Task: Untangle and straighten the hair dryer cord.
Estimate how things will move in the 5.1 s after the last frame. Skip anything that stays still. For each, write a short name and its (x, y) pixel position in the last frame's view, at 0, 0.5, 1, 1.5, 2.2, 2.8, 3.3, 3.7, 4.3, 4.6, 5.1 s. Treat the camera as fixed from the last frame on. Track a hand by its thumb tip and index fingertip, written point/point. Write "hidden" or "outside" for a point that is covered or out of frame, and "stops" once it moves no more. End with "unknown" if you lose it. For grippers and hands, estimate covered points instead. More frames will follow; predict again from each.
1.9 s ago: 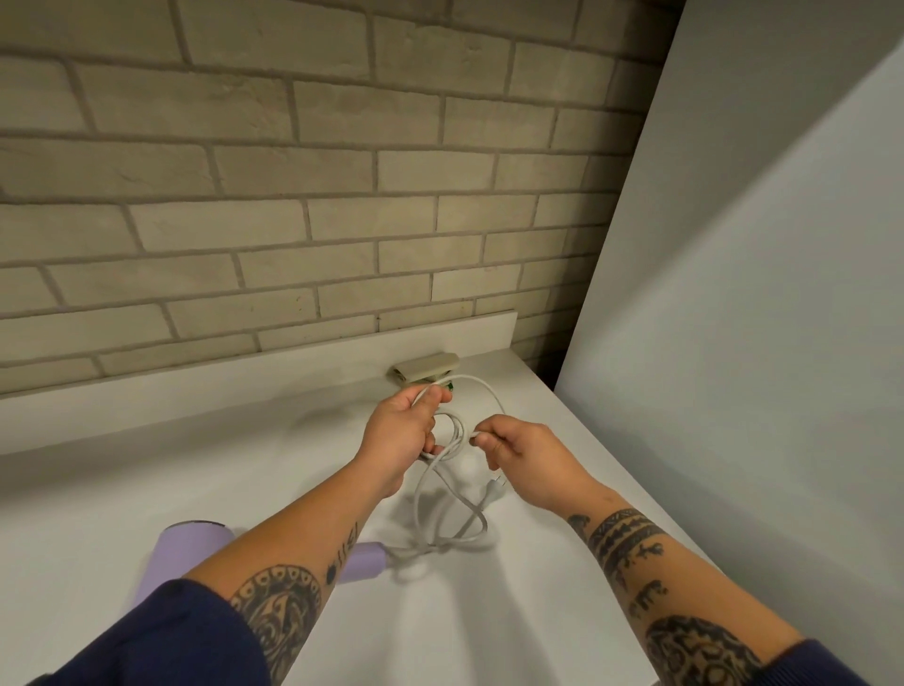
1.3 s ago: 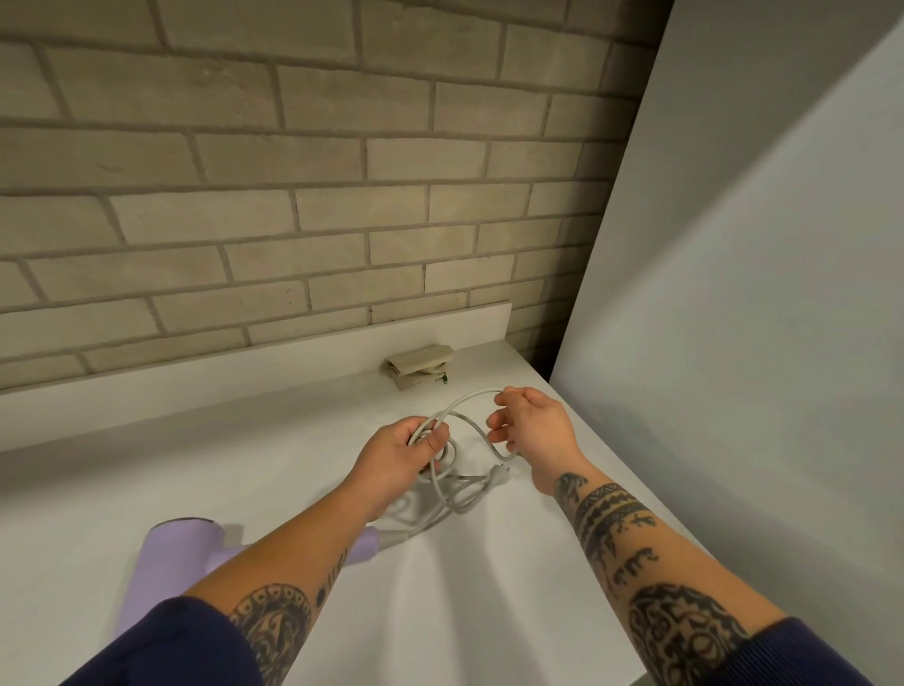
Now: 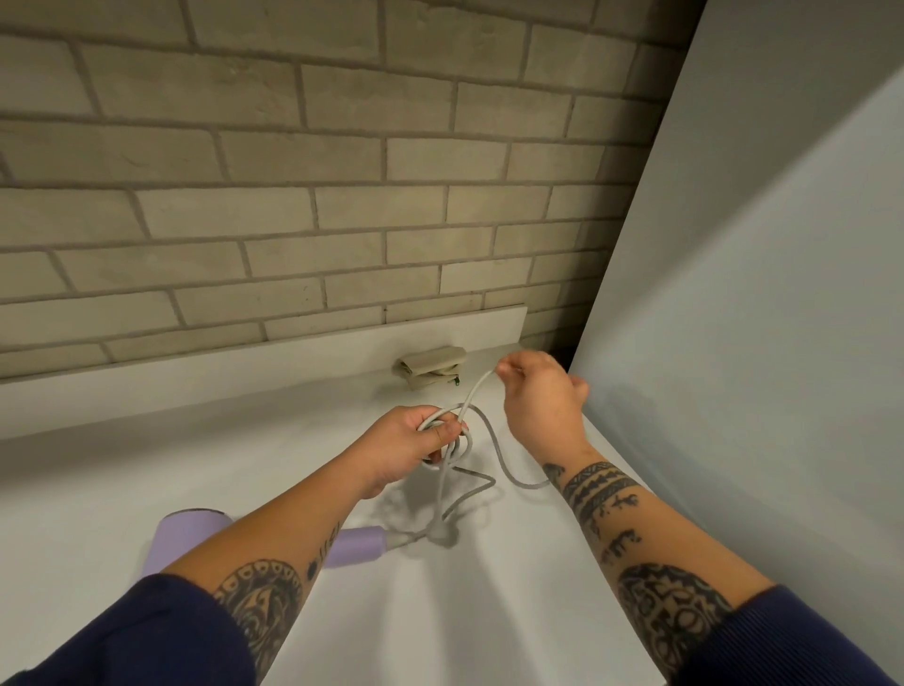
grey hair dryer power cord: (455, 450) (460, 459) (481, 451) (455, 462) (451, 461) (456, 465) (458, 457) (450, 457) (485, 404) (476, 370) (491, 379)
left hand: (458, 422)/(463, 432) (463, 422)/(471, 432) (454, 420)/(458, 438) (442, 409)/(448, 423) (433, 406)/(442, 415) (448, 413)/(459, 422) (433, 413)/(449, 417) (413, 385)/(427, 378) (408, 377)/(420, 368) (378, 372)/(389, 365) (421, 370)/(430, 363)
right hand: (509, 362)/(497, 369) (469, 409)/(461, 405) (521, 392)/(510, 392) (501, 409)/(497, 418) (560, 430)/(556, 436) (501, 436)/(501, 409) (474, 399)/(468, 403) (471, 478)/(478, 479) (515, 456)/(520, 462) (522, 411)/(535, 416) (508, 451)/(517, 438)

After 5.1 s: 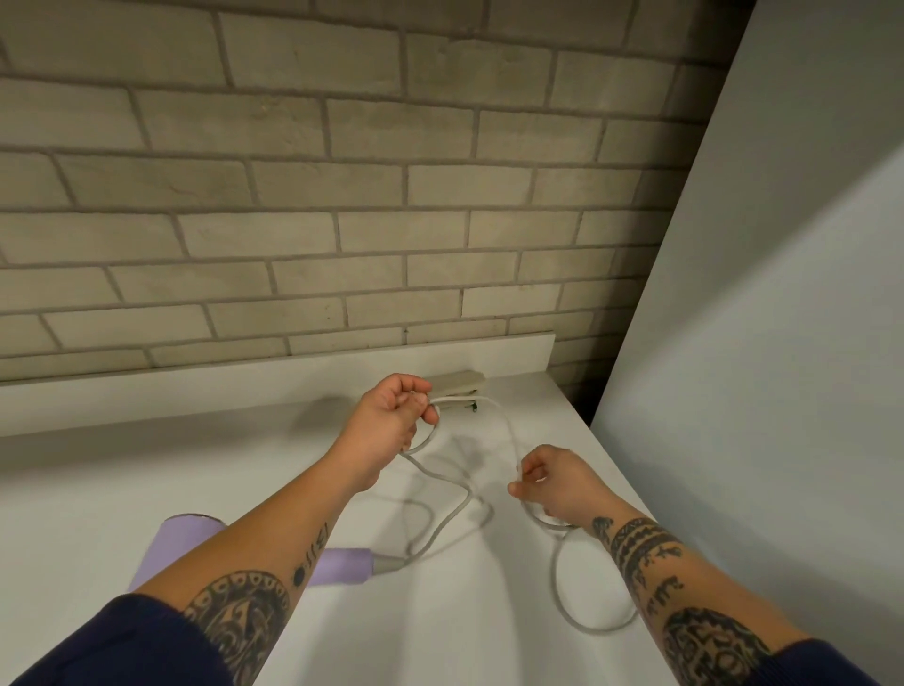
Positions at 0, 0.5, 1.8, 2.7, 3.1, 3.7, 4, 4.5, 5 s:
grey hair dryer power cord: (494, 410) (470, 485) (475, 486) (463, 436) (442, 439) (445, 449) (448, 455) (455, 458) (477, 444)
left hand: (419, 396)/(428, 390) (449, 419)/(457, 402) (401, 391)/(420, 394) (435, 384)/(442, 392) (444, 399)/(458, 395) (428, 385)/(444, 373) (443, 398)/(453, 397) (382, 359)/(391, 363) (451, 444)/(451, 445)
right hand: (508, 488)/(522, 476) (458, 430)/(452, 441) (564, 507)/(595, 508) (498, 389)/(496, 363) (467, 417)/(469, 407) (461, 419)/(478, 419) (453, 420)/(478, 400) (475, 421)/(475, 413) (505, 406)/(505, 402)

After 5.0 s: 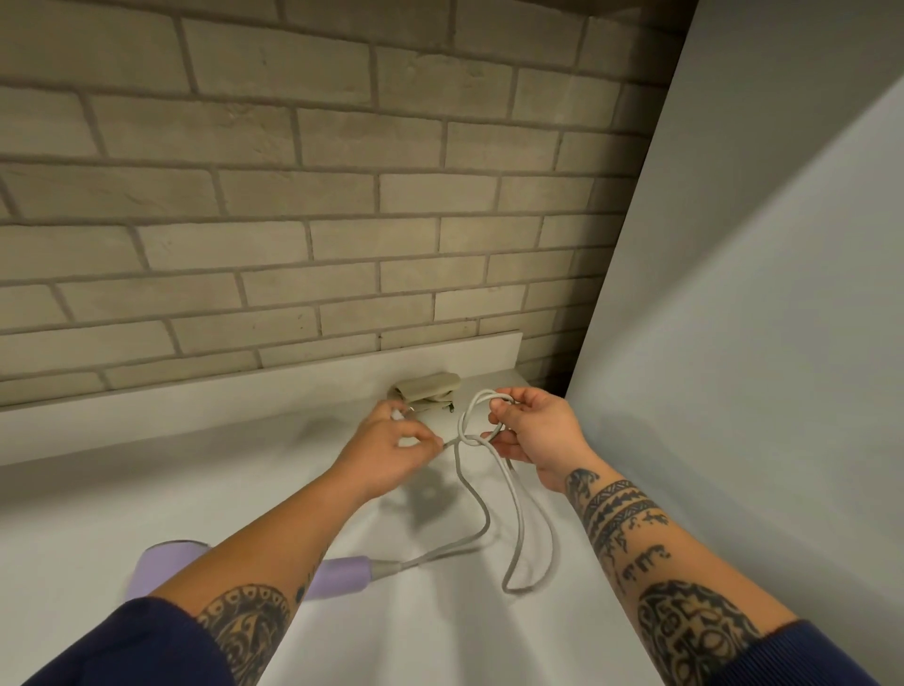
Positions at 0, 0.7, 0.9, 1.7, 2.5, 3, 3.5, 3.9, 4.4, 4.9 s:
grey hair dryer power cord: (469, 441) (474, 441) (473, 442) (468, 451) (476, 441) (479, 457) (470, 440) (470, 450) (478, 432) (474, 433)
left hand: (444, 444)/(444, 445) (376, 419)/(378, 428) (392, 420)/(384, 427) (430, 435)/(451, 421) (374, 399)/(387, 397) (479, 426)/(473, 441) (457, 414)/(456, 430) (457, 418)/(460, 435) (418, 390)/(425, 410) (382, 397)/(391, 420)
right hand: (493, 403)/(491, 399) (507, 406)/(506, 405) (497, 409)/(496, 408) (495, 413)/(492, 416) (507, 428)/(513, 419) (495, 425)/(508, 414) (546, 410)/(526, 415) (498, 414)/(479, 423) (520, 400)/(502, 411) (504, 409)/(506, 411)

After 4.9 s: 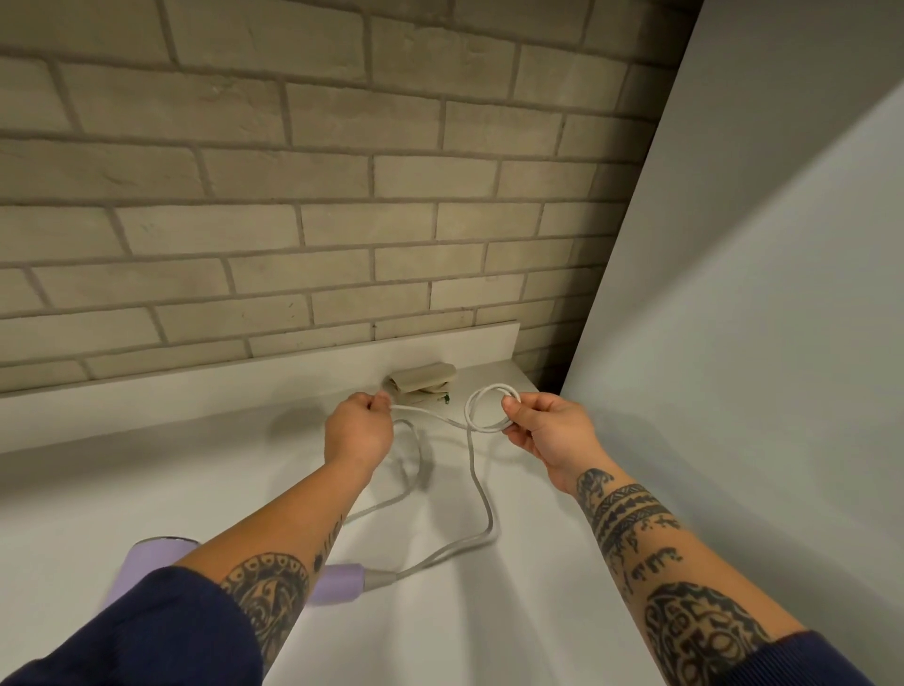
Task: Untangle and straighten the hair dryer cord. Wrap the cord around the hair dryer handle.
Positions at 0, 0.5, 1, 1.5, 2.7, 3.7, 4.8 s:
purple hair dryer: (155, 559) (155, 559) (155, 559) (155, 559) (155, 559) (155, 559) (190, 537)
grey hair dryer power cord: (470, 427) (476, 438) (466, 429) (490, 416) (496, 444) (464, 497) (482, 536)
left hand: (376, 389)/(385, 413) (469, 434)/(481, 450) (426, 401)/(434, 410) (453, 376)/(457, 381) (463, 391)/(459, 409) (287, 566)/(305, 565) (255, 543)/(239, 561)
right hand: (502, 403)/(503, 405) (500, 407)/(494, 407) (493, 410)/(493, 412) (512, 381)/(490, 399) (567, 465)/(552, 472) (496, 485)/(485, 480) (404, 551)/(406, 554)

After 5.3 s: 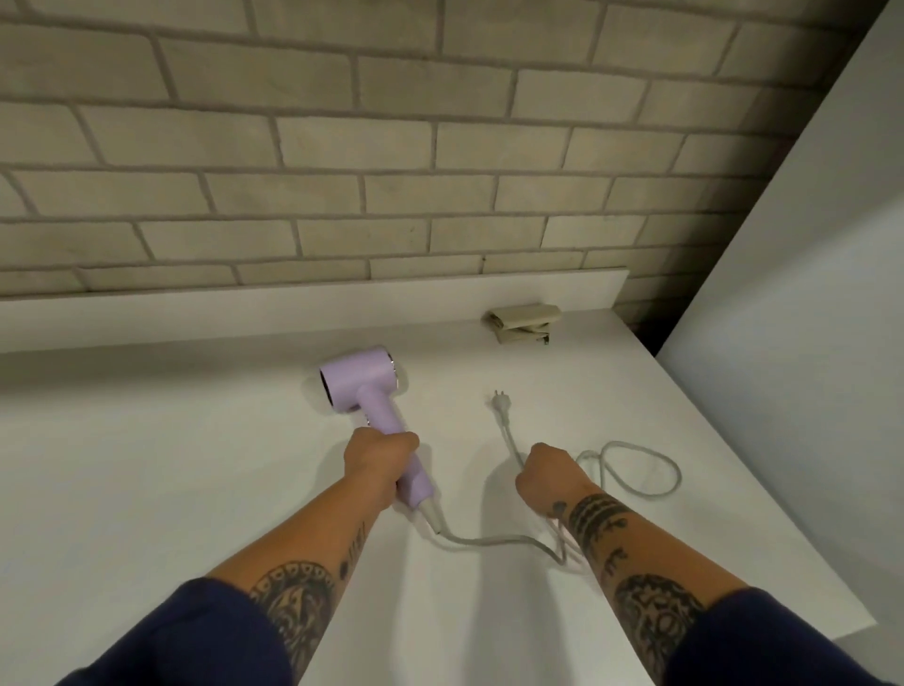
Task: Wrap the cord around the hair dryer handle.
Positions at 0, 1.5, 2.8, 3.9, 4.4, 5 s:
purple hair dryer: (376, 403) (587, 331) (666, 329) (734, 431) (611, 382) (571, 330)
grey hair dryer power cord: (593, 474) (605, 444) (651, 407) (639, 388) (534, 365) (557, 400)
left hand: (419, 440)/(396, 444) (537, 377)/(548, 375) (593, 355)/(587, 383) (626, 449)/(584, 470) (557, 401)/(556, 407) (509, 349)/(516, 378)
right hand: (530, 472)/(530, 478) (562, 361)/(581, 351) (608, 328)/(644, 335) (621, 380)/(622, 373) (590, 360)/(609, 380) (592, 410)/(578, 428)

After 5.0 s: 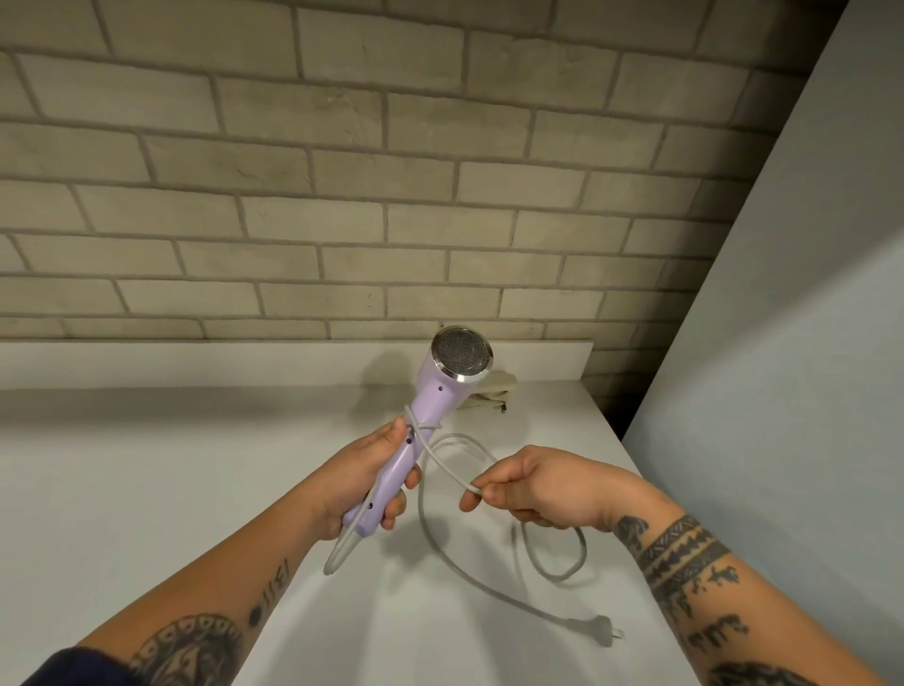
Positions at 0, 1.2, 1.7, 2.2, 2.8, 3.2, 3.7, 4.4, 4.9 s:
purple hair dryer: (431, 403) (558, 537) (468, 503) (483, 423) (479, 402) (498, 397) (528, 381) (544, 395) (548, 378)
grey hair dryer power cord: (452, 474) (519, 491) (461, 491) (472, 458) (469, 432) (485, 422) (512, 404) (504, 431) (510, 418)
left hand: (406, 418)/(423, 448) (495, 537)/(488, 563) (477, 503)/(489, 501) (452, 443)/(461, 478) (449, 423)/(481, 502) (461, 418)/(499, 478) (502, 500)/(520, 502) (472, 406)/(474, 449) (522, 446)/(531, 461)
right hand: (481, 488)/(467, 506) (525, 473)/(523, 470) (477, 484)/(489, 489) (492, 484)/(486, 509) (479, 439)/(449, 440) (493, 423)/(472, 399) (535, 409)/(496, 386) (530, 433)/(523, 392) (519, 411)/(520, 381)

